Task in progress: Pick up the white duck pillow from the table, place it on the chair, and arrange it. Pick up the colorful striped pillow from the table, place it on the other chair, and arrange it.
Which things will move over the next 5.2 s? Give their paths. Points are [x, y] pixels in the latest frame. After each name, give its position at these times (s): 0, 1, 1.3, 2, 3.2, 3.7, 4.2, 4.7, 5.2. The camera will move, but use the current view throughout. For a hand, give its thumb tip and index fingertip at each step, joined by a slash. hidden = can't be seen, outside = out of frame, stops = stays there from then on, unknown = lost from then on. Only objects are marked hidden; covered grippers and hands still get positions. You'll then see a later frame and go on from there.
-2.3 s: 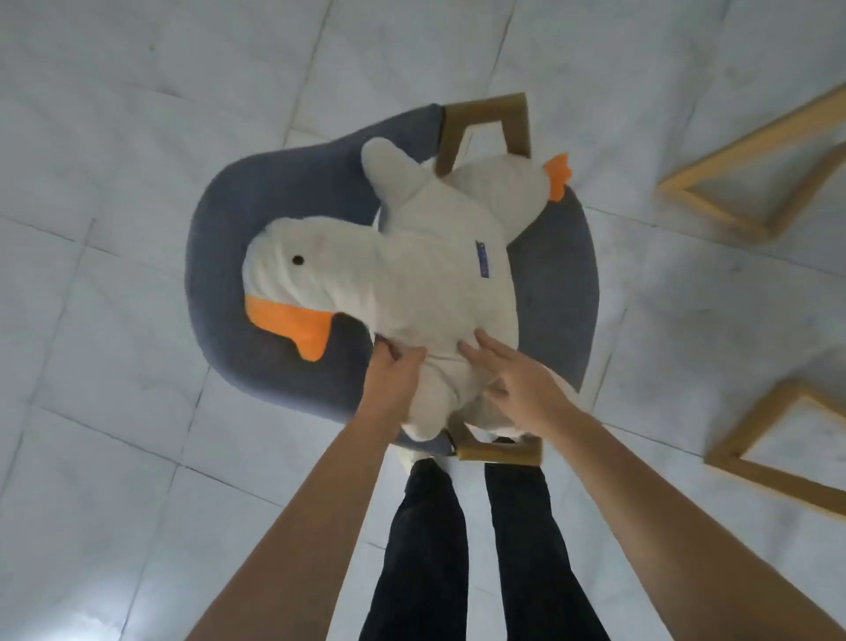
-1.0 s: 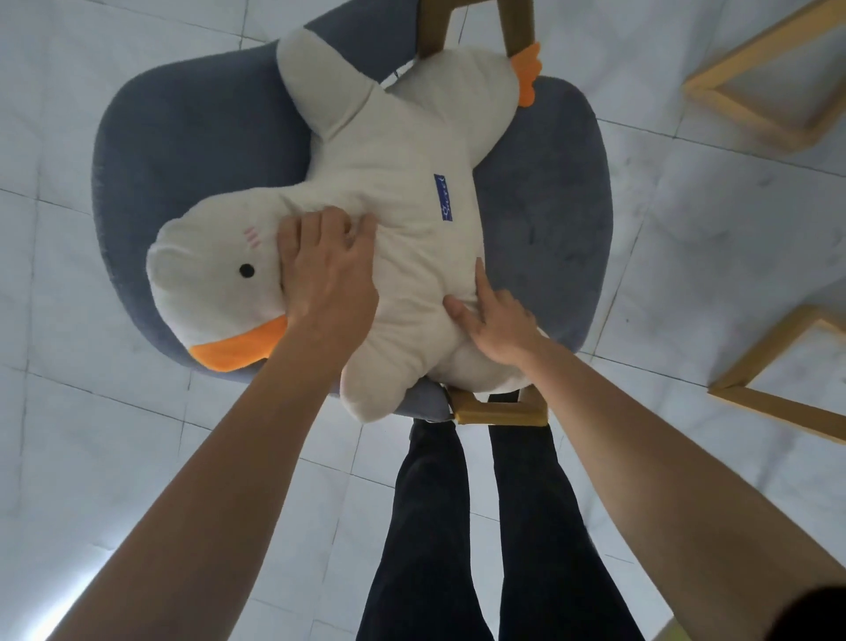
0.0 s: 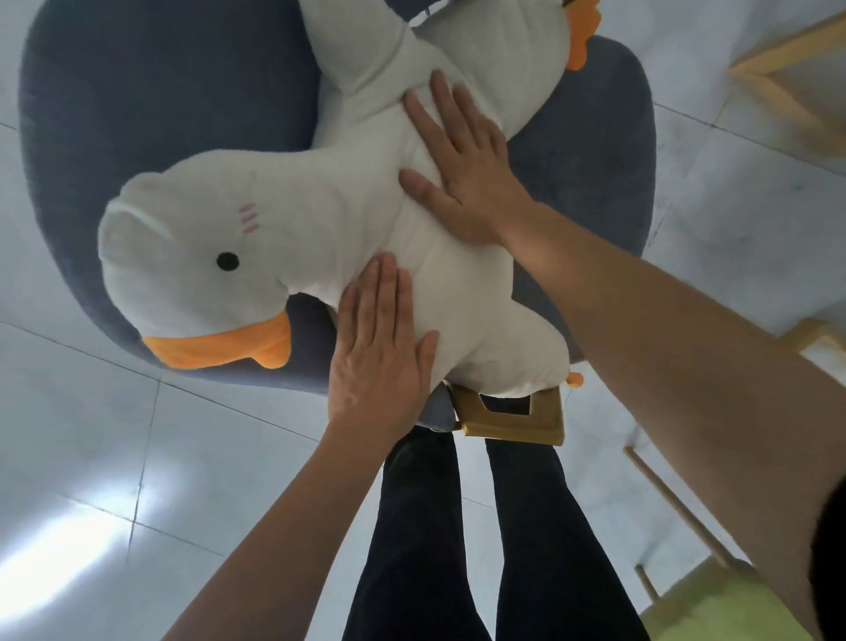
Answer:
white plush duck pillow: [410, 225] [418, 219] [411, 207] [423, 230] [441, 222] stops
left hand: [427, 321]/[389, 263] [397, 227]/[365, 150] [396, 217]/[375, 138] [431, 402]/[416, 343] unknown
right hand: [406, 173]/[415, 103] [476, 110]/[513, 47] [464, 158]/[503, 110] [483, 364]/[519, 309] unknown

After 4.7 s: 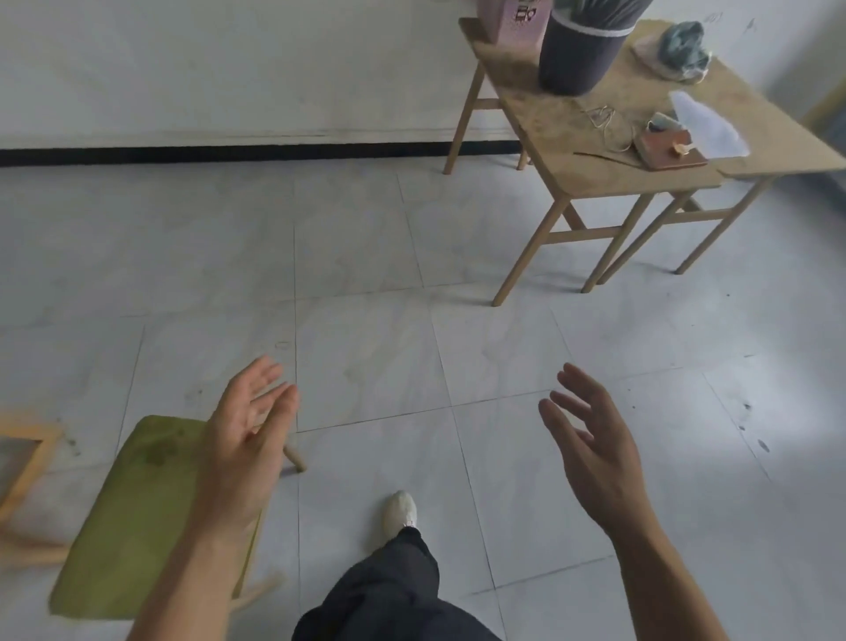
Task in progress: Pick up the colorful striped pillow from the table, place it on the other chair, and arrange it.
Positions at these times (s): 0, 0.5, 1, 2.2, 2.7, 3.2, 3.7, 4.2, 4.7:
pastel striped shell pillow: outside outside outside outside outside outside outside outside [49, 85]
left hand: [292, 388]/[274, 354] [389, 151]/[375, 135] [376, 26]/[368, 16] outside outside outside outside outside/[293, 7] [93, 32]/[110, 77]
right hand: [546, 407]/[562, 367] [521, 189]/[539, 175] [487, 52]/[496, 49] outside outside outside outside outside [21, 41]/outside

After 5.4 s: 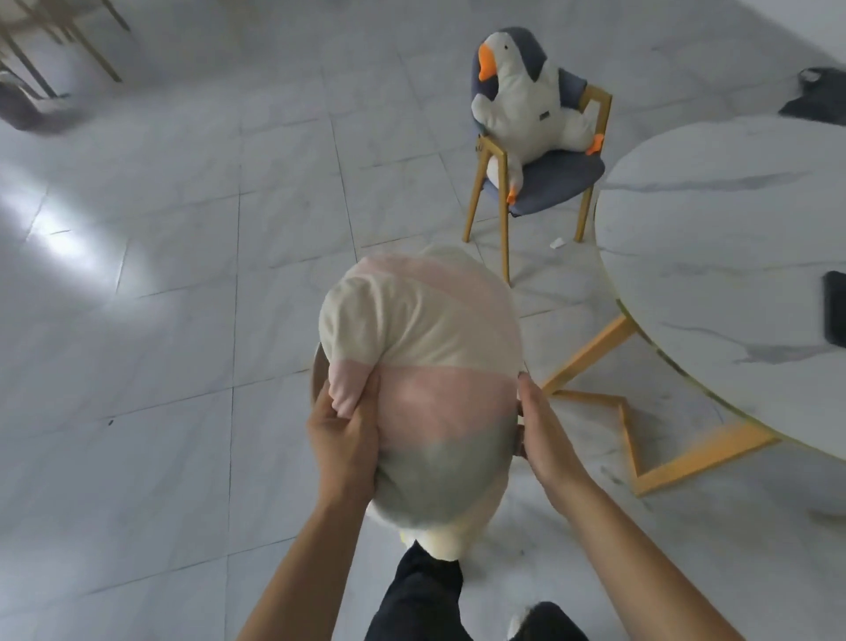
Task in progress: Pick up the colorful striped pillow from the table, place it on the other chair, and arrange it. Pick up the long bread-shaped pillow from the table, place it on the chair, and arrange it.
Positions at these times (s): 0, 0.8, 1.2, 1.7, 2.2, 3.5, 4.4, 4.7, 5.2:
pastel striped shell pillow: [426, 383] [383, 397] [395, 391] [375, 380] [374, 378] [367, 392] [386, 390] stops
left hand: [376, 371]/[371, 372] [373, 374]/[334, 392] [373, 361]/[339, 387] [352, 362]/[324, 355] [368, 386]/[345, 369] [408, 462]/[417, 430] [308, 393]/[304, 383] [274, 544]/[260, 523] outside
right hand: [523, 369]/[507, 359] [432, 417]/[450, 401] [425, 379]/[442, 375] [395, 381]/[408, 373] [394, 343]/[417, 328] [395, 360]/[410, 341] [463, 368]/[469, 351] [509, 403]/[502, 368] outside/[410, 588]

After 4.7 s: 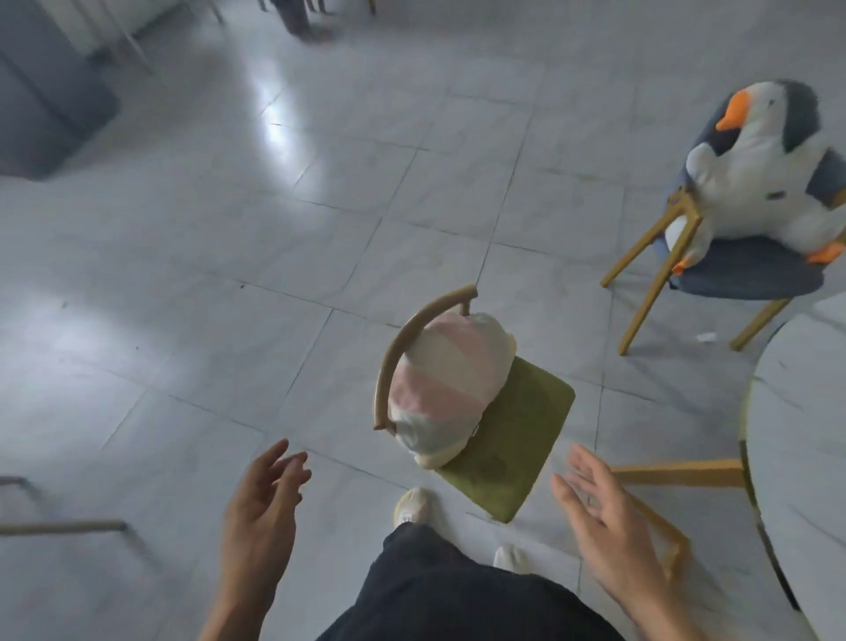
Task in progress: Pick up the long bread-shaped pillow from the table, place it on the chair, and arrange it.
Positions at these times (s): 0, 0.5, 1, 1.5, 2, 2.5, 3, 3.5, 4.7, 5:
left hand: [294, 466]/[293, 443] outside unknown
right hand: [552, 480]/[564, 442] outside/[372, 579] outside outside unknown

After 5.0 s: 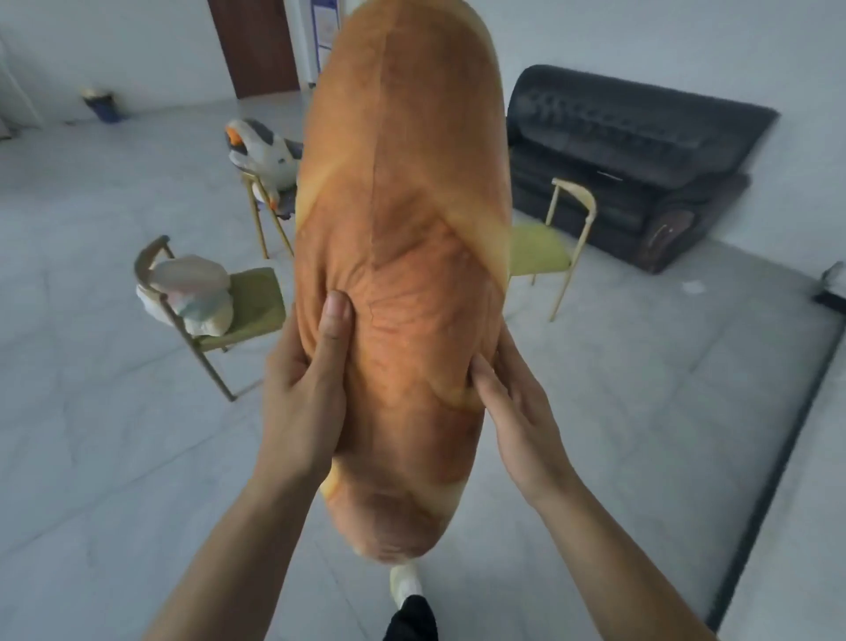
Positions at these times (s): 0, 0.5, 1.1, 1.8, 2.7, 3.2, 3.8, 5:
long bread-shaped pillow: [400, 278] [547, 115] [578, 74] [553, 172] [550, 221] [549, 215] [548, 219] [553, 227]
left hand: [329, 297]/[345, 271] [526, 98]/[517, 107] [565, 80]/[560, 81] [541, 156]/[539, 166] [547, 211]/[535, 223] [561, 221]/[530, 228] [556, 223]/[529, 232] [547, 213]/[537, 215]
right hand: [475, 361]/[480, 306] [576, 161]/[590, 148] [604, 93]/[609, 94] [573, 158]/[576, 161] [573, 210]/[567, 216] [529, 195]/[532, 187] [528, 208]/[526, 204] [556, 251]/[547, 236]

